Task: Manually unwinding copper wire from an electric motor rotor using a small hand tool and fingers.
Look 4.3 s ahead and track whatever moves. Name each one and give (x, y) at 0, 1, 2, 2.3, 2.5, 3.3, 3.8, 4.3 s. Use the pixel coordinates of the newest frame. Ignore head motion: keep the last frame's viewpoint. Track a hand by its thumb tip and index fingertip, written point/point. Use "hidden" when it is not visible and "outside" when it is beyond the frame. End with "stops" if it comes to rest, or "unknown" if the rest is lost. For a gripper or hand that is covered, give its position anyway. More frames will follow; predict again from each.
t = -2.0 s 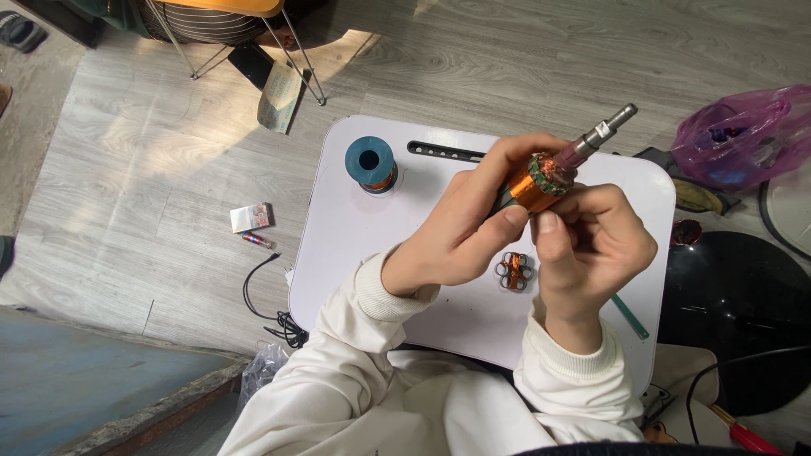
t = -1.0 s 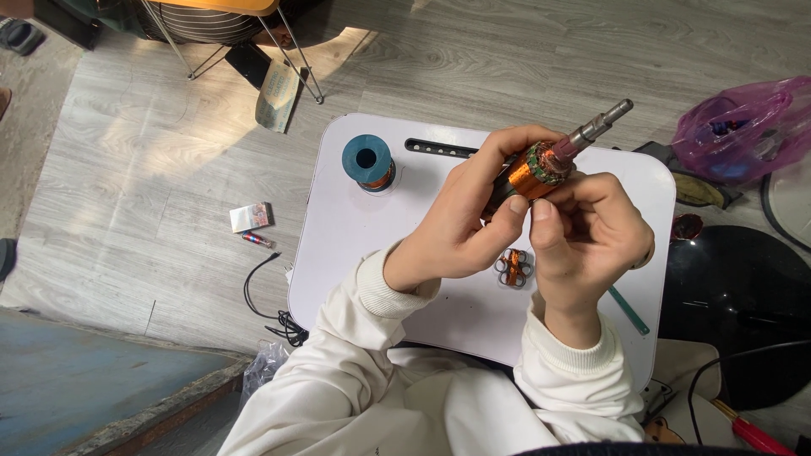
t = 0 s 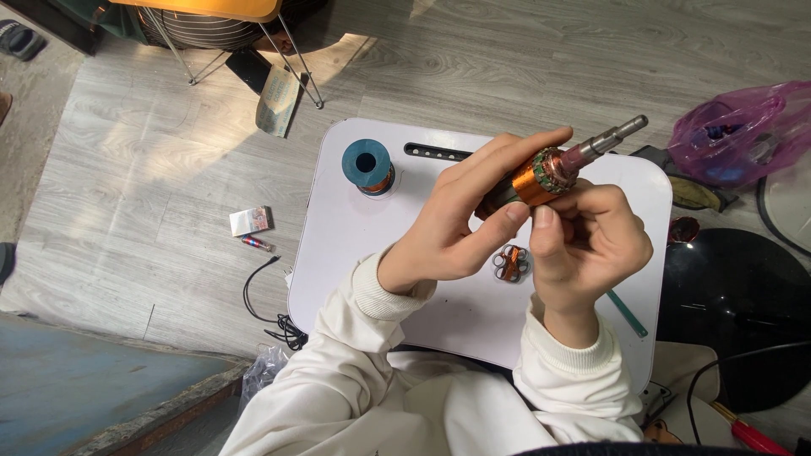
copper-wound motor rotor: (544, 176) (533, 178) (549, 218) (544, 221) (543, 217) (533, 211) (528, 197) (514, 173)
left hand: (526, 206)/(559, 134) (533, 211)/(552, 144) (532, 230)/(548, 188) (533, 229)/(545, 186) (525, 226)/(544, 190) (511, 235)/(535, 179) (528, 221)/(537, 167) (522, 203)/(522, 131)
right hand: (547, 205)/(555, 210) (541, 207)/(549, 207) (534, 235)/(553, 183) (533, 238)/(549, 189) (532, 236)/(545, 185) (521, 218)/(533, 184) (580, 215)/(726, 128) (525, 203)/(523, 193)

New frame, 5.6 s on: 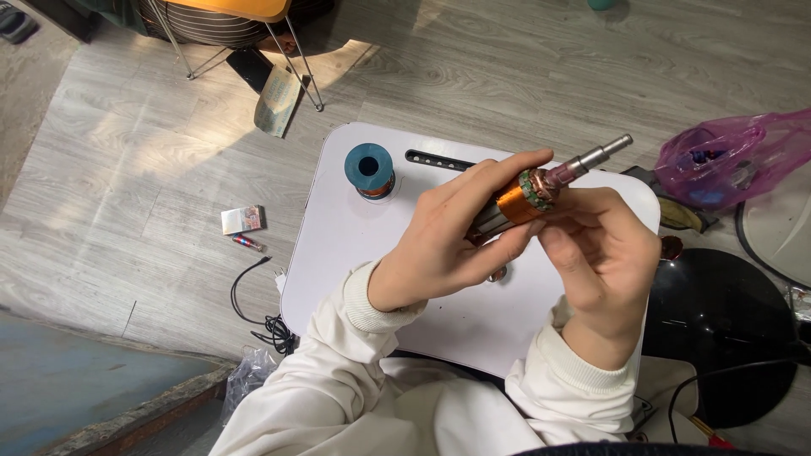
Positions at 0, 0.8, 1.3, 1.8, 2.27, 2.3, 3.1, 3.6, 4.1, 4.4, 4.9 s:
copper-wound motor rotor: (526, 196) (521, 198) (510, 205) (513, 204) (513, 201) (513, 201) (510, 197) (529, 218) stops
left hand: (534, 220)/(542, 159) (538, 232)/(545, 161) (485, 227)/(530, 173) (492, 232)/(534, 173) (494, 231)/(533, 172) (493, 230)/(532, 171) (514, 220)/(528, 165) (501, 231)/(536, 183) (503, 231)/(532, 187) (503, 224)/(528, 188) (500, 231)/(525, 195)
right hand: (548, 229)/(551, 202) (540, 212)/(547, 216) (528, 218)/(534, 226) (535, 217)/(541, 220) (532, 222)/(538, 219) (531, 223)/(536, 219) (526, 210)/(530, 201) (526, 237)/(547, 198) (522, 246)/(547, 202) (522, 239)/(546, 202) (524, 229)/(547, 204)

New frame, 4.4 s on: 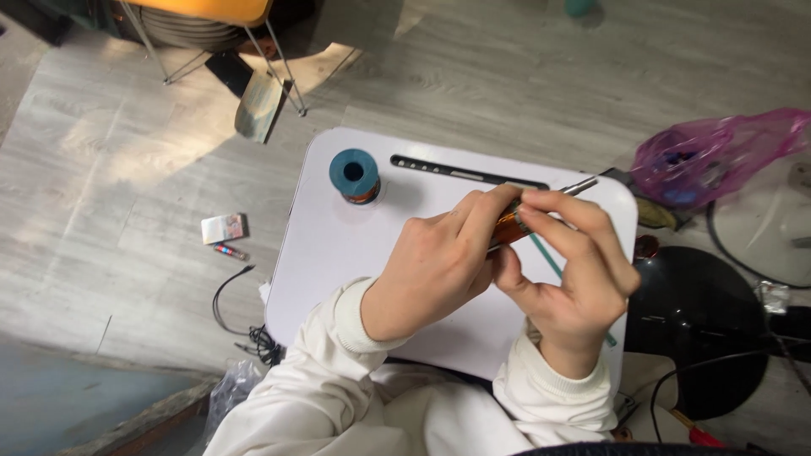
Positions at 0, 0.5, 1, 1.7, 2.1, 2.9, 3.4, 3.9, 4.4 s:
copper-wound motor rotor: (512, 223) (510, 223) (525, 222) (537, 226) (534, 227) (502, 194) (499, 206) (498, 212) (500, 216)
left hand: (486, 230)/(509, 195) (483, 237)/(506, 202) (489, 222)/(522, 190) (521, 245)/(516, 213) (525, 252)/(522, 203) (508, 226)/(528, 166) (479, 226)/(515, 176) (477, 238)/(514, 179) (489, 251)/(520, 189)
right hand: (504, 246)/(527, 209) (506, 236)/(528, 210) (514, 241)/(547, 204) (526, 250)/(567, 210) (526, 247)/(558, 214) (526, 218)/(524, 231) (520, 226)/(517, 228) (522, 226)/(520, 233) (521, 229)/(521, 233)

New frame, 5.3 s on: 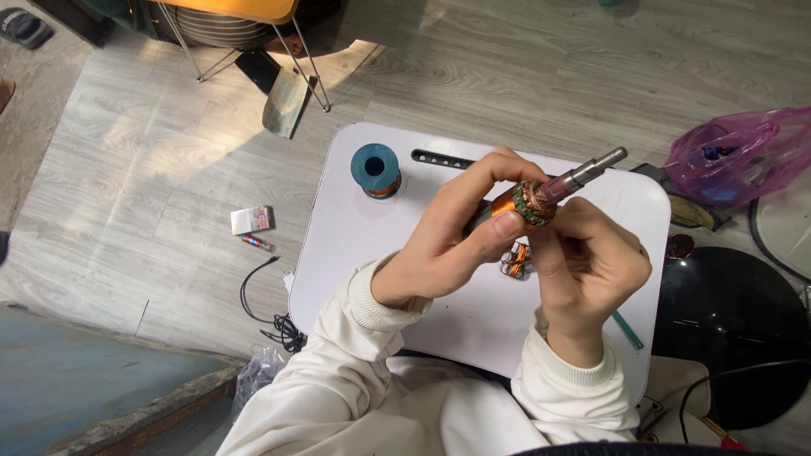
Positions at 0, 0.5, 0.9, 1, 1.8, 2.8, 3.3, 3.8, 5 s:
copper-wound motor rotor: (522, 206) (533, 195) (529, 200) (528, 203) (547, 194) (534, 203) (537, 204) (531, 210) (527, 208)
left hand: (513, 214)/(544, 184) (503, 208)/(560, 154) (512, 227)/(551, 167) (512, 228)/(549, 171) (529, 214)/(565, 157) (519, 228)/(556, 168) (524, 235)/(555, 164) (513, 239)/(547, 174) (538, 239)/(547, 175)
right hand: (536, 217)/(533, 226) (546, 218)/(542, 225) (541, 222)/(540, 218) (541, 224)/(539, 215) (555, 220)/(553, 222) (550, 226)/(547, 232) (554, 227)/(549, 232) (546, 233)/(544, 232) (545, 227)/(541, 229)

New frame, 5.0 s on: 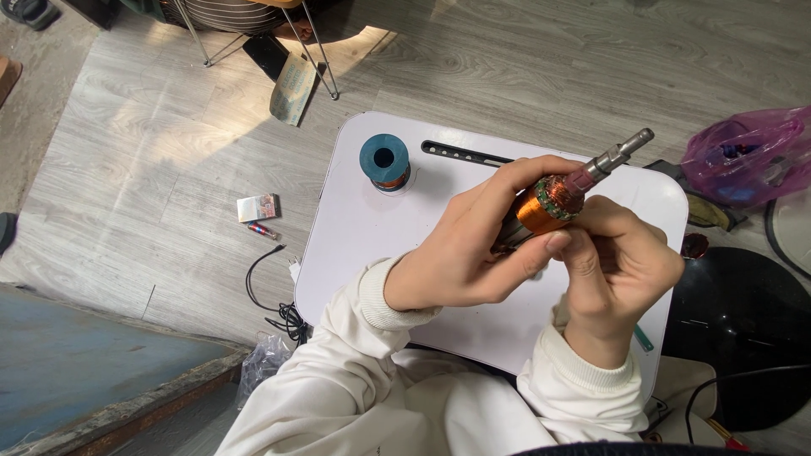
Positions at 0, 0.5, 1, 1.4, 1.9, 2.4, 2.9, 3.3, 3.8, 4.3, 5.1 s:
copper-wound motor rotor: (549, 205) (561, 213) (570, 228) (566, 228) (553, 211) (537, 187) (556, 182) (563, 181) (566, 183) (558, 179) (601, 218)
left hand: (561, 239)/(572, 171) (561, 228)/(579, 171) (566, 234)/(579, 195) (555, 220)/(576, 193) (562, 226)/(569, 171) (551, 220)/(547, 155) (556, 212)/(571, 146) (557, 212)/(577, 144) (561, 220)/(582, 150) (562, 211)/(564, 147) (592, 212)/(605, 183)
right hand: (566, 226)/(560, 228) (600, 237)/(687, 176) (564, 261)/(587, 218) (556, 259)/(587, 218) (579, 234)/(622, 152) (553, 208)/(560, 174) (557, 209)/(566, 177) (560, 209)/(579, 173) (572, 209)/(581, 198) (561, 208)/(565, 184) (596, 241)/(617, 195)

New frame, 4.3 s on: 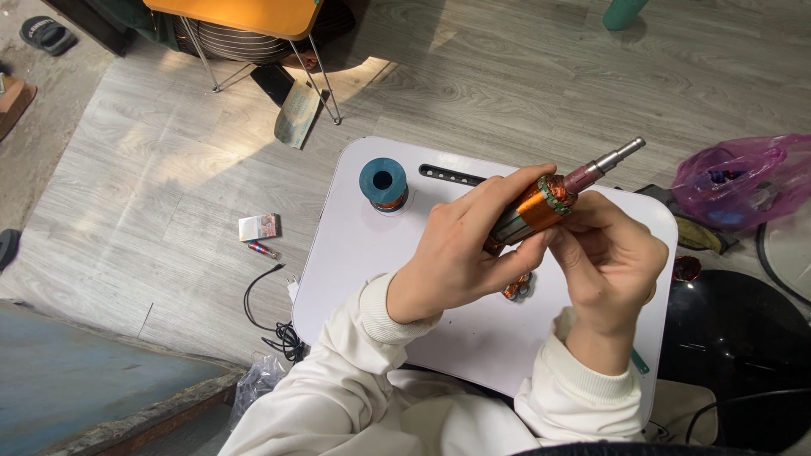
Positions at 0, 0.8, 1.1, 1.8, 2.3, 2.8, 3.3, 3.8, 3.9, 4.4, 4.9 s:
copper-wound motor rotor: (544, 203) (582, 240) (573, 235) (556, 232) (548, 233) (551, 232) (543, 226) (533, 225) (535, 225) (538, 231) (539, 231)
left hand: (547, 232)/(547, 173) (575, 233)/(585, 206) (571, 224)/(576, 201) (510, 229)/(558, 196) (527, 220)/(549, 195) (545, 218)/(552, 193) (541, 247)/(539, 190) (527, 227)/(531, 190) (525, 219)/(530, 191) (525, 227)/(533, 195) (531, 225)/(538, 192)
right hand: (547, 229)/(551, 207) (577, 260)/(597, 218) (563, 262)/(585, 215) (546, 249)/(568, 205) (541, 249)/(563, 208) (539, 247)/(569, 216) (546, 247)/(617, 187) (529, 240)/(563, 198) (524, 245)/(561, 199) (527, 255)/(561, 205) (531, 254)/(570, 219)

